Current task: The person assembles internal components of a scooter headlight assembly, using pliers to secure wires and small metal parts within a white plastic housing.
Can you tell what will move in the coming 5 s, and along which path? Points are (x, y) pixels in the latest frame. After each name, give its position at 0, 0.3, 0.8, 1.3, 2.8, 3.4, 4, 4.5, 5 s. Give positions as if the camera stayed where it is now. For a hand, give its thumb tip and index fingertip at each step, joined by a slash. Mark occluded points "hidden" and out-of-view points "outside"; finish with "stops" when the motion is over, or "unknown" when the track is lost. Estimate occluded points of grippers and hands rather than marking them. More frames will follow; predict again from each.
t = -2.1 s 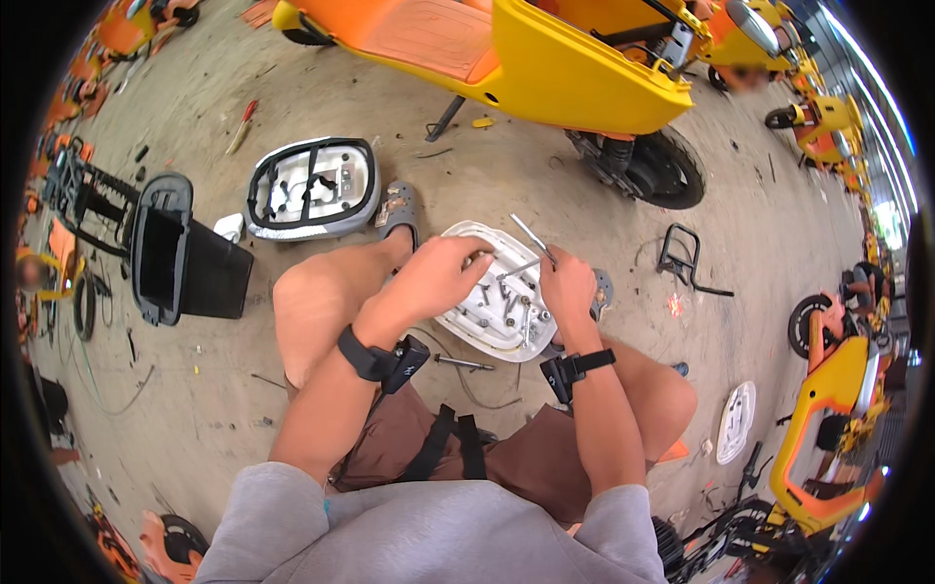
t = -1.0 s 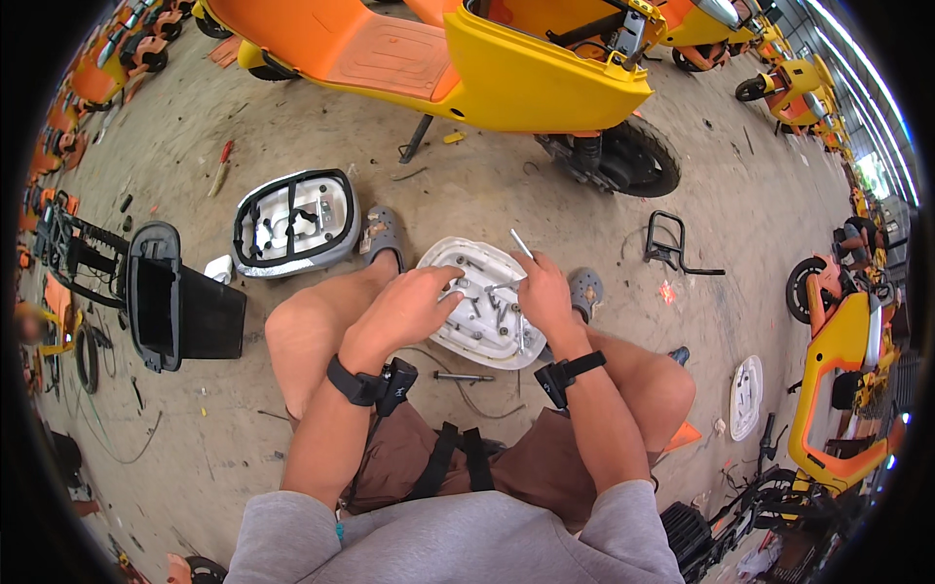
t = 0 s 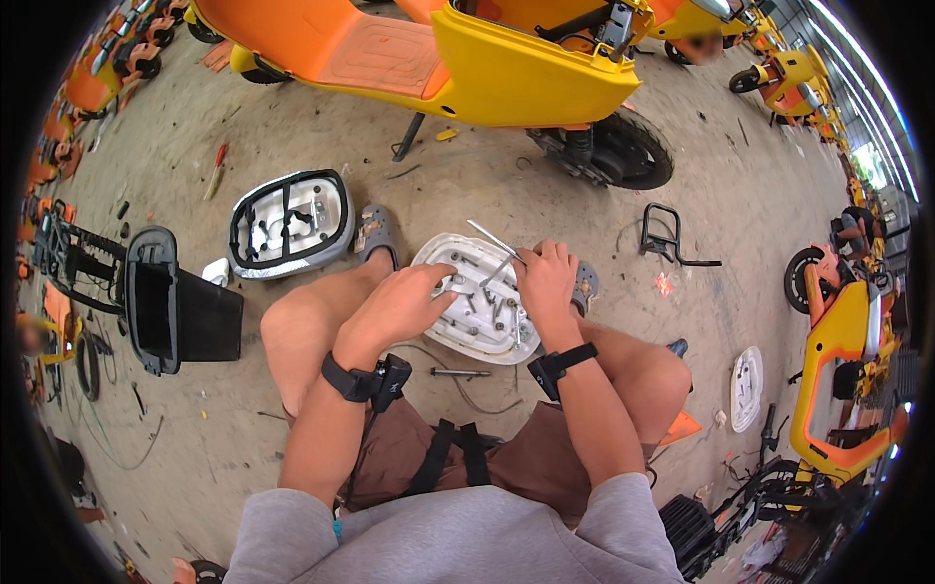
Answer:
metal T-handle socket wrench: (505, 257) (501, 263) (513, 264) (525, 259) (572, 199) (577, 225) (576, 231) (574, 228) (582, 237)
left hand: (454, 296)/(452, 271) (454, 295)/(453, 270) (455, 295)/(453, 269) (454, 295)/(454, 270) (577, 180)/(585, 187) (572, 160)/(589, 177) (567, 157)/(587, 179) (570, 162)/(589, 186) (522, 148)/(541, 154)
right hand: (523, 264)/(521, 252) (510, 259)/(512, 251) (509, 274)/(516, 229) (520, 270)/(527, 276) (552, 319)/(541, 283) (533, 312)/(536, 273) (546, 338)/(532, 277) (520, 339)/(533, 291) (607, 327)/(586, 332)

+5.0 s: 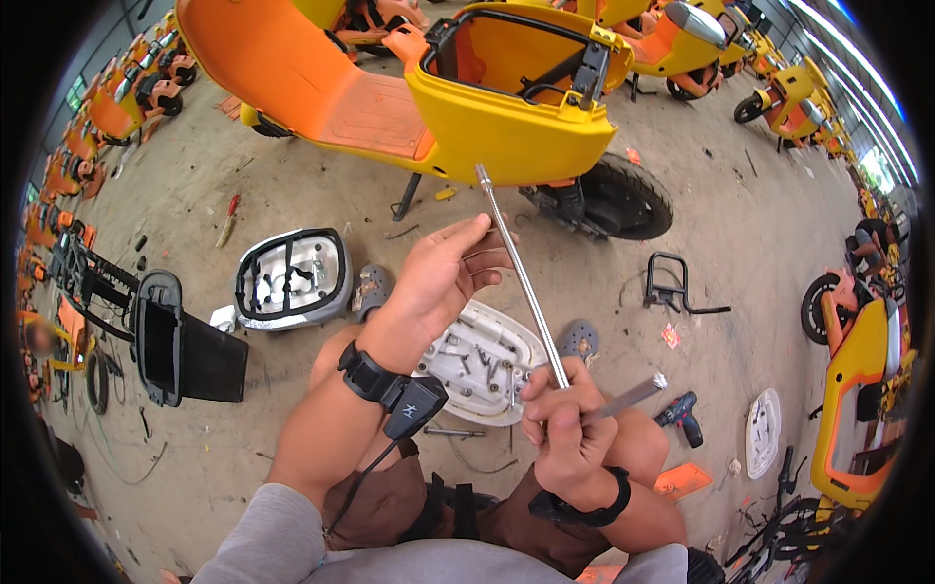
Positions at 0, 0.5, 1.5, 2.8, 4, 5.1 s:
metal T-handle socket wrench: (536, 310) (535, 284) (492, 292) (436, 299) stops
left hand: (480, 216)/(503, 220) (477, 225)/(485, 205) (432, 231)/(449, 220) (434, 302)/(426, 300) (428, 301)/(423, 294) (423, 301)/(421, 289)
right hand: (551, 407)/(534, 409) (602, 364)/(589, 324) (506, 302)/(508, 304) (482, 290)/(481, 272) (488, 297)/(484, 277) (490, 293)/(489, 274)

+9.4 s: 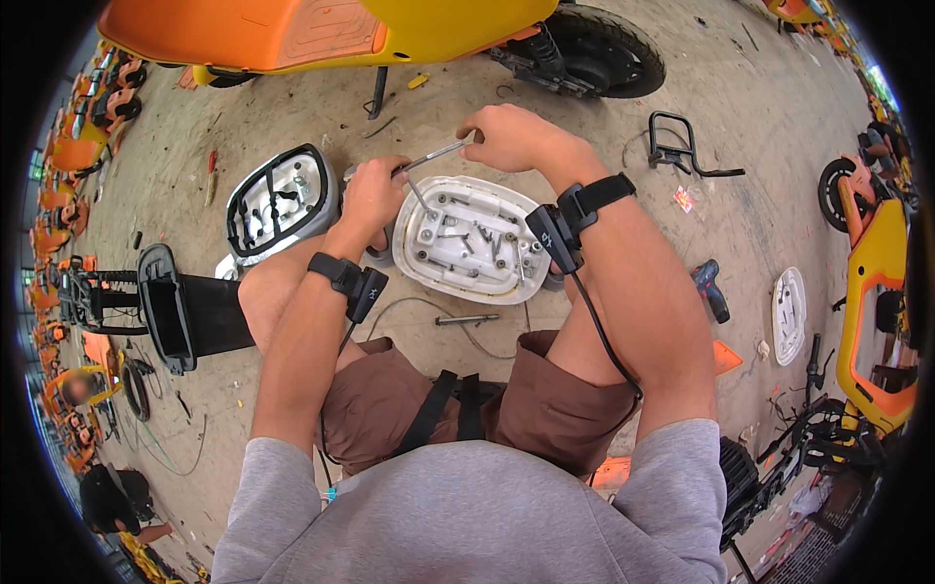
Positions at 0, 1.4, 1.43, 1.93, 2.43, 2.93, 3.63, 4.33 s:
metal T-handle socket wrench: (412, 171) (418, 179) (419, 177) (410, 191) (394, 180) (402, 178) (398, 184) (390, 178)
left hand: (403, 174)/(407, 164) (420, 178)/(407, 187) (420, 177)/(407, 188) (411, 167)/(427, 182) (409, 182)/(392, 173) (418, 180)/(400, 173) (382, 168)/(378, 168) (392, 178)/(376, 194)
right hand: (471, 155)/(465, 136) (454, 170)/(451, 155) (455, 169)/(451, 153) (436, 185)/(434, 179) (433, 229)/(416, 220) (455, 185)/(459, 177) (455, 185)/(450, 165) (456, 177)/(450, 161)

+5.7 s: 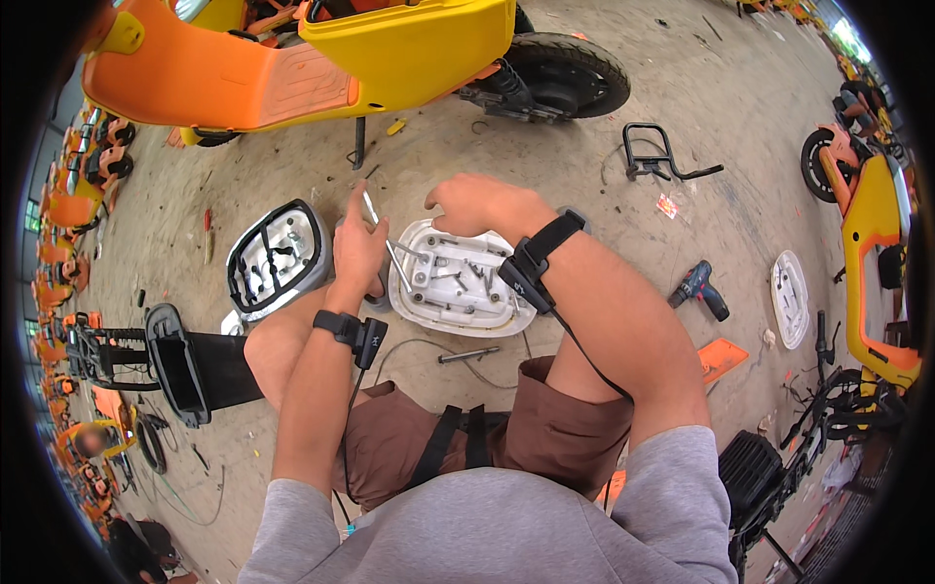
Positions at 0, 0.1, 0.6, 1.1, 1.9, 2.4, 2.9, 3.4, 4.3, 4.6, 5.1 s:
left hand: (385, 220)/(376, 209) (383, 223)/(378, 211) (396, 241)/(387, 230) (394, 231)/(377, 246) (391, 230)/(383, 222) (372, 222)/(372, 218) (375, 214)/(378, 223) (384, 232)/(381, 255) (395, 244)/(398, 249) (383, 233)/(374, 228) (384, 229)/(380, 210)
right hand: (446, 223)/(434, 208) (446, 223)/(433, 208) (442, 224)/(433, 208) (442, 224)/(431, 209) (443, 222)/(432, 209) (435, 222)/(423, 209) (421, 238)/(426, 232) (415, 227)/(417, 224) (404, 230)/(400, 228) (421, 211)/(411, 212) (404, 228)/(408, 219)

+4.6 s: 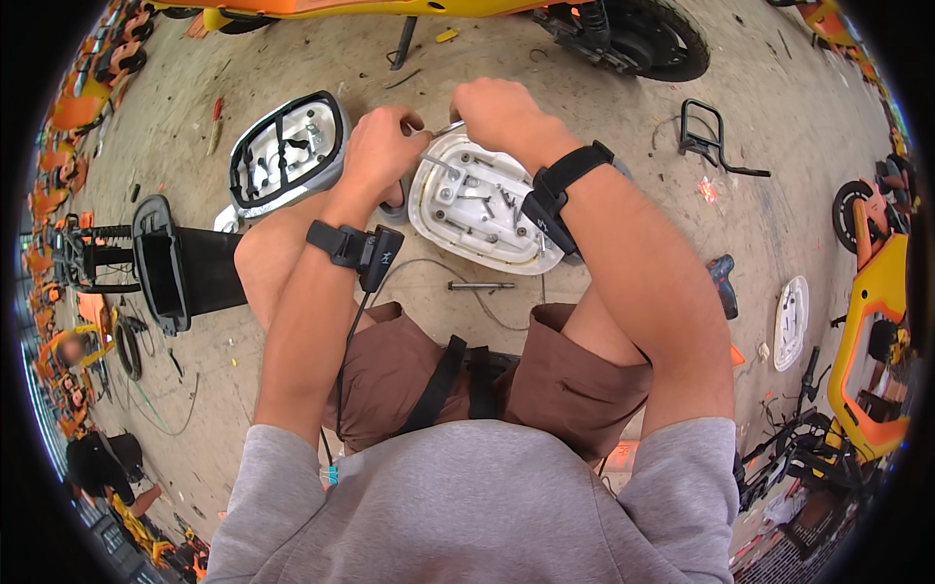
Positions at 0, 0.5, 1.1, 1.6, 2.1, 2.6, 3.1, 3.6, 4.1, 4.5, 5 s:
metal T-handle socket wrench: (430, 149) (436, 144) (433, 135) (447, 139) (447, 136) (444, 136) (448, 141) (443, 128) (442, 138) (451, 132) (438, 139)
left hand: (429, 135)/(418, 128) (429, 130)/(428, 109) (432, 126)/(414, 133) (441, 124)/(425, 127) (443, 139)/(433, 137) (436, 132)/(427, 125) (451, 150)/(440, 142) (429, 130)/(425, 109) (440, 140)/(420, 143) (442, 144)/(433, 142) (429, 133)/(416, 132)
right hand: (478, 120)/(464, 119) (456, 133)/(461, 125) (460, 142)/(463, 133) (465, 140)/(458, 131) (455, 139)/(460, 127) (465, 130)/(462, 123) (455, 139)/(457, 133) (462, 143)/(459, 137) (454, 115)/(450, 110) (456, 143)/(451, 136) (456, 135)/(457, 132)

